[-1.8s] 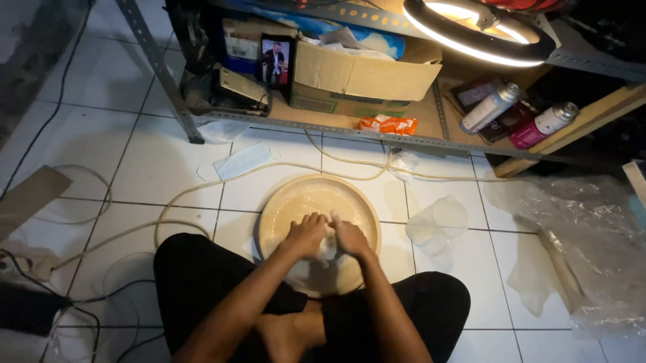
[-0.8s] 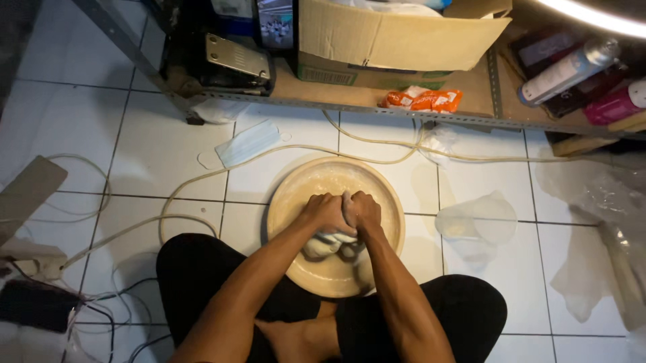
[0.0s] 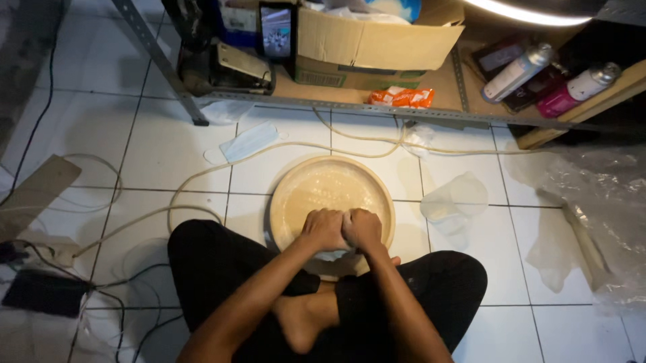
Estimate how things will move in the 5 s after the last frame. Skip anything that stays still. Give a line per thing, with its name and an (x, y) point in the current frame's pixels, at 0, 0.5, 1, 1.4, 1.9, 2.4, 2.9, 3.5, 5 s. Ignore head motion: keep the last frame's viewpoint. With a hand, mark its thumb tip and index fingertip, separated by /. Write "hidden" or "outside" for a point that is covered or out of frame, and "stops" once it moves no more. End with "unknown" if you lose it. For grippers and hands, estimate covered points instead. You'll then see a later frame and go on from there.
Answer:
lump of white dough: (335, 249) (332, 253) (334, 236) (333, 242) (337, 262) (335, 263) (325, 249) (334, 243) (316, 238)
left hand: (357, 251)/(341, 223) (336, 262)/(335, 228) (356, 228)/(335, 212) (351, 240)/(333, 219) (341, 265)/(333, 240) (357, 278)/(338, 248) (351, 250)/(333, 235) (346, 251)/(333, 219) (306, 258)/(300, 222)
right hand: (346, 213)/(352, 222) (335, 226)/(342, 230) (340, 199)/(347, 216) (344, 202)/(350, 215) (349, 231)/(352, 232) (339, 233)/(346, 244) (340, 219)/(347, 233) (345, 212)/(357, 215) (317, 204)/(335, 208)

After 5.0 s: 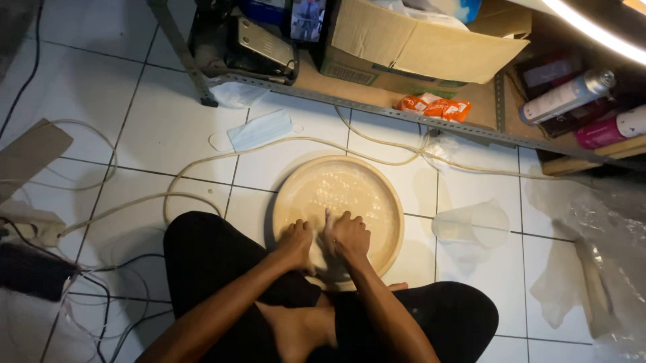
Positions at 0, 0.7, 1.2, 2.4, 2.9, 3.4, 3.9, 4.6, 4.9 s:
lump of white dough: (322, 253) (339, 259) (349, 256) (351, 258) (334, 247) (336, 230) (333, 232) (332, 252) (337, 269)
left hand: (310, 274)/(307, 234) (356, 229)/(342, 220) (380, 217)/(367, 192) (356, 271)/(351, 254) (347, 253)/(341, 217) (353, 237)/(345, 204) (348, 216)/(350, 202) (343, 256)/(342, 231) (347, 258)/(349, 234)
right hand: (328, 217)/(346, 222) (353, 211)/(350, 220) (379, 192)/(357, 201) (375, 214)/(368, 218) (347, 215)/(348, 220) (349, 197)/(349, 216) (360, 198)/(355, 208) (348, 230)/(358, 225) (347, 248)/(350, 226)

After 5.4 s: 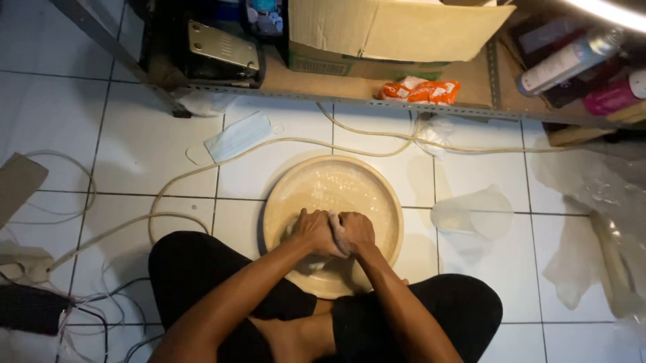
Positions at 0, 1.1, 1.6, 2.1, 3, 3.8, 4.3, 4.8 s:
lump of white dough: (321, 248) (328, 281) (327, 279) (320, 263) (326, 267) (308, 254) (317, 252) (329, 266)
left hand: (353, 256)/(333, 226) (334, 275)/(331, 260) (330, 277)/(326, 258) (345, 268)/(328, 242) (327, 276)/(320, 243) (307, 273)/(301, 231) (293, 240)/(295, 230) (346, 241)/(327, 237)
right hand: (330, 217)/(340, 231) (346, 261)/(349, 264) (334, 258)/(339, 252) (333, 225)/(341, 242) (346, 263)/(362, 258) (319, 233)/(331, 231) (339, 217)/(346, 222) (346, 215)/(354, 216)

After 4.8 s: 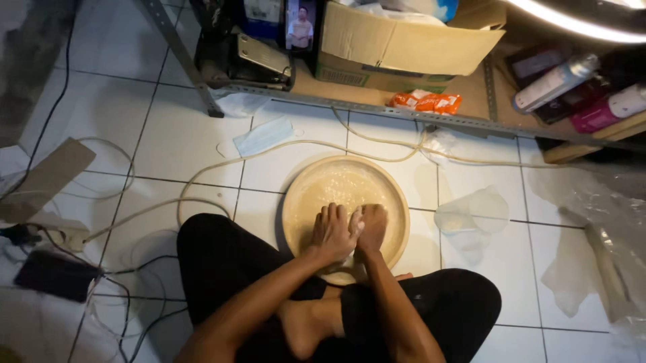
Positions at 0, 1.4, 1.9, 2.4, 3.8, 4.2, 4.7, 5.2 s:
lump of white dough: (344, 248) (350, 248) (359, 259) (347, 233) (337, 226) (340, 241) (340, 261) (341, 250)
left hand: (362, 221)/(345, 219) (370, 254)/(357, 224) (361, 273)/(357, 249) (353, 241)/(350, 203) (361, 233)/(355, 197) (344, 258)/(353, 226) (347, 266)/(351, 233) (346, 254)/(345, 232)
right hand: (360, 205)/(367, 207) (378, 204)/(371, 222) (381, 208)/(370, 225) (358, 197)/(355, 206) (358, 193)/(359, 207) (354, 223)/(356, 225) (353, 239)/(357, 237) (347, 235)/(352, 234)

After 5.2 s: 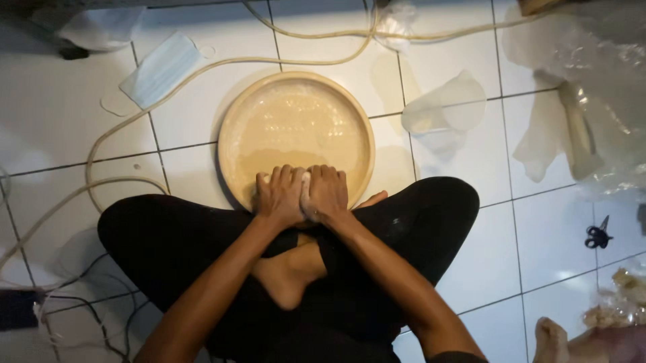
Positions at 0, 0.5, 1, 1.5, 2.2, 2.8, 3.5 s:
lump of white dough: (301, 197) (297, 175) (294, 192) (314, 212) (288, 192) (281, 173) (289, 173)
left hand: (308, 200)/(301, 175) (328, 168)/(301, 143) (319, 187)/(300, 160) (316, 215)/(324, 201) (303, 210)/(298, 152) (306, 182)/(293, 148) (316, 184)/(292, 146)
right hand: (303, 179)/(310, 174) (305, 140)/(312, 146) (308, 149)/(317, 152) (328, 178)/(321, 160) (297, 162)/(303, 157) (284, 140)/(299, 156) (297, 142)/(305, 147)

